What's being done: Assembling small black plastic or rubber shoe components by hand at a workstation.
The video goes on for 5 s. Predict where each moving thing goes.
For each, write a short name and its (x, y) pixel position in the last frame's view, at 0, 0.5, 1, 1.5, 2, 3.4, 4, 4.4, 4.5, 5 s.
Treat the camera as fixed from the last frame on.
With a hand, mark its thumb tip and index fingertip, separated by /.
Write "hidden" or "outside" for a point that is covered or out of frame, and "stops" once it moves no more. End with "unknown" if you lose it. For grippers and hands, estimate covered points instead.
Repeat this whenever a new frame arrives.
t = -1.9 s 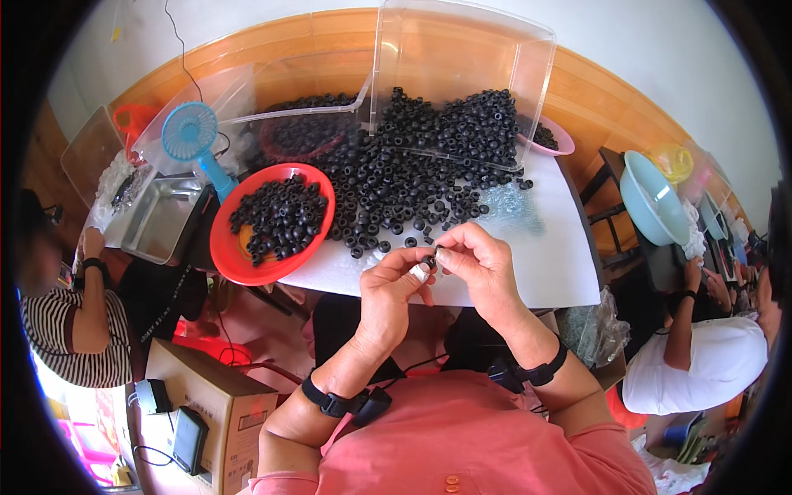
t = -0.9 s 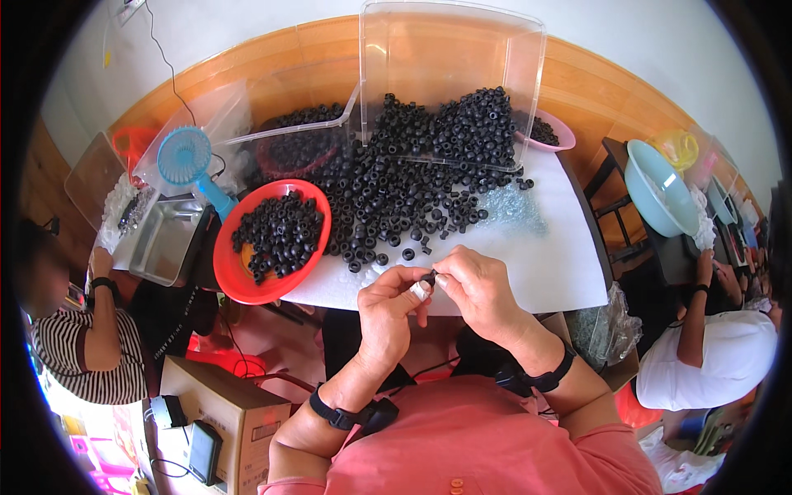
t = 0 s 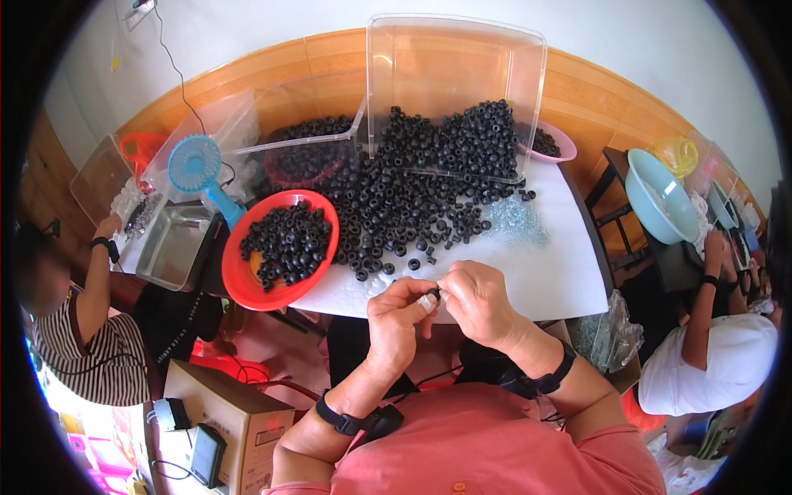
round black plastic shell: (434, 295) (435, 294) (441, 298) (439, 303) (437, 315) (445, 297) (447, 294) (445, 291) stops
left hand: (432, 295)/(434, 289) (430, 295)/(434, 287) (436, 297)/(444, 298) (434, 304)/(443, 304) (434, 306)/(438, 310) (438, 307)/(446, 294) (439, 300)/(445, 291) (441, 300)/(443, 289) stops
right hand: (446, 292)/(450, 289) (443, 305)/(450, 296) (442, 302)/(454, 293) (433, 308)/(448, 295) (428, 318)/(445, 308) (449, 305)/(451, 292) (454, 288)/(455, 287) (451, 288)/(454, 287) stops

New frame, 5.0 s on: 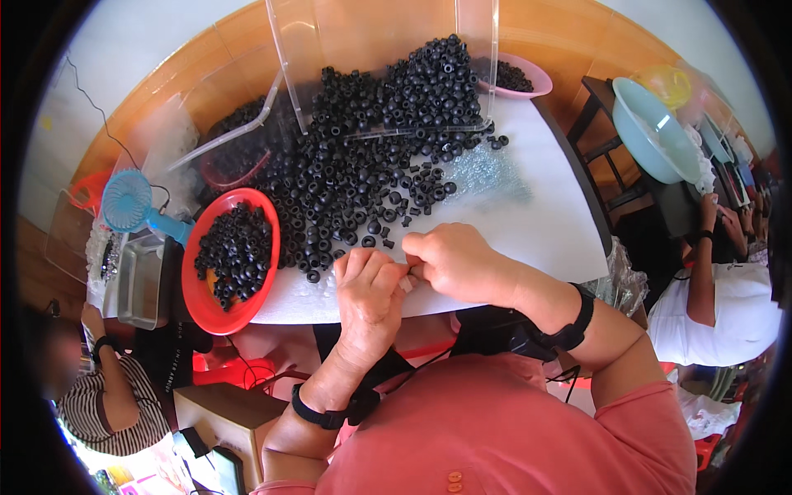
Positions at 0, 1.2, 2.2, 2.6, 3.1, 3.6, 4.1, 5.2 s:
round black plastic shell: (369, 241) (369, 241) (393, 264) (399, 285) (383, 283) (378, 288) (382, 289) (385, 293)
small black plastic insert: (389, 244) (389, 244) (389, 244) (389, 244) (391, 241) (436, 235) (435, 238) hidden
left hand: (409, 281)/(406, 271) (294, 262)/(286, 257) (388, 275)/(389, 264) (401, 292)/(401, 277) (384, 287)/(384, 276) (380, 292)/(381, 273) (382, 295)/(384, 276) (386, 299)/(387, 282)
right hand: (417, 272)/(422, 264) (491, 211)/(488, 205) (442, 243)/(436, 235) (408, 275)/(403, 266) (405, 240)/(403, 233) (451, 235)/(447, 230) (450, 239)/(450, 236) (427, 245)/(424, 241)

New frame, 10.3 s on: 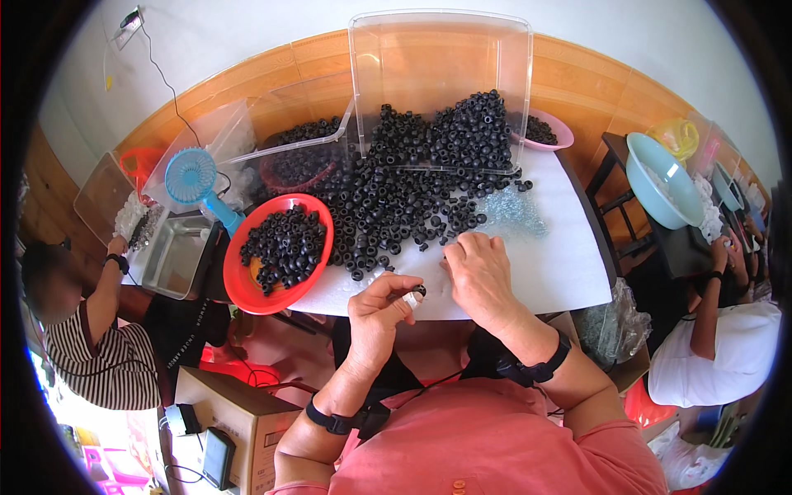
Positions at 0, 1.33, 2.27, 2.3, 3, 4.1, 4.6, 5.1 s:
small black plastic insert: hidden (444, 268) (427, 272) (427, 270) (422, 274) (423, 278) stops
left hand: (417, 298)/(419, 283) (422, 304)/(425, 288) (411, 284)/(415, 272) (413, 283)/(417, 270) (416, 282)/(420, 272) (419, 287)/(422, 280) stops
right hand: (455, 265)/(452, 260) (447, 274)/(452, 268) (431, 277)/(440, 269) (429, 275)/(438, 268) (424, 270)/(432, 267) (429, 275)/(428, 271) (431, 280)/(427, 275) (433, 278)/(432, 277)

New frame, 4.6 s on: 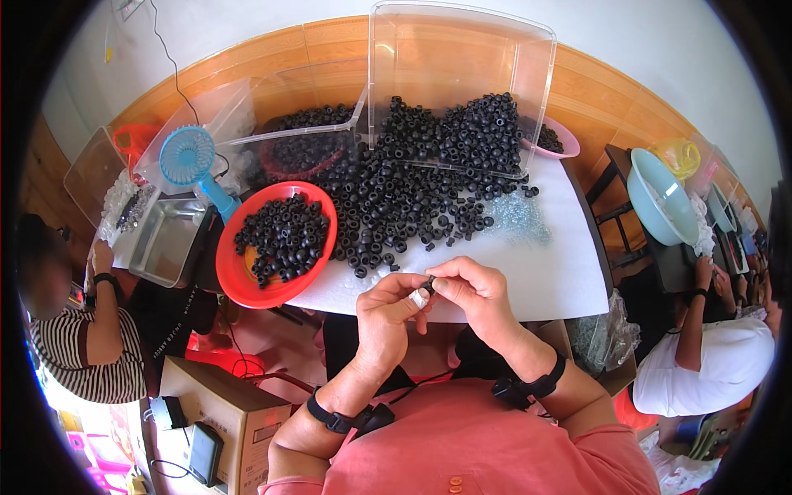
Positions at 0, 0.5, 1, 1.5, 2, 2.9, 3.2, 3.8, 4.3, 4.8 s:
left hand: (424, 290)/(426, 281) (424, 288)/(427, 281) (425, 290)/(427, 282) (425, 293)/(425, 284) (425, 293)/(427, 283) (428, 289)/(433, 284) (434, 291)/(438, 288) (431, 290)/(435, 292) (432, 295)/(438, 296) (433, 294)/(440, 297)
right hand: (436, 281)/(433, 276) (438, 278)/(437, 278) (441, 281)/(436, 275) (444, 290)/(440, 282) (442, 296)/(439, 285) (431, 298)/(440, 288) (436, 293)/(447, 282) (433, 294)/(447, 288) (434, 299)/(448, 289) (432, 301)/(450, 289)

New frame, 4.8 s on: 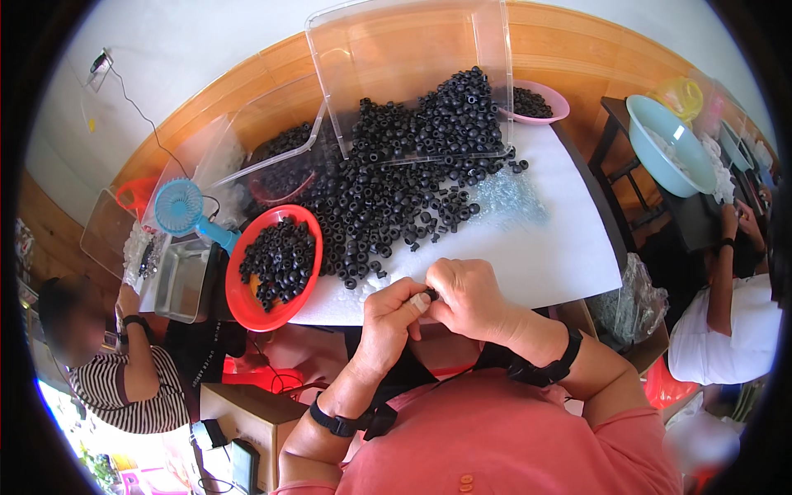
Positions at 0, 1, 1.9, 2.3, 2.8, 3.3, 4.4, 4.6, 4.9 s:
round black plastic shell: (431, 295) hidden (430, 292) (431, 287) (440, 295) (437, 286) (459, 277) (455, 280) (450, 283)
left hand: (425, 295)/(434, 296) (419, 316)/(427, 296) (430, 299)/(428, 290) (429, 297)/(427, 286) (421, 306)/(429, 292) (417, 291)/(423, 276) (356, 317)/(357, 304) (392, 312)/(393, 301) (422, 296)/(425, 285)
right hand: (426, 301)/(439, 289) (435, 298)/(434, 291) (441, 287)/(441, 286) (436, 289)/(440, 285) (456, 297)/(451, 296) (455, 290)/(454, 287) (528, 324)/(526, 314) (464, 286)/(452, 282) (460, 277)/(453, 270)

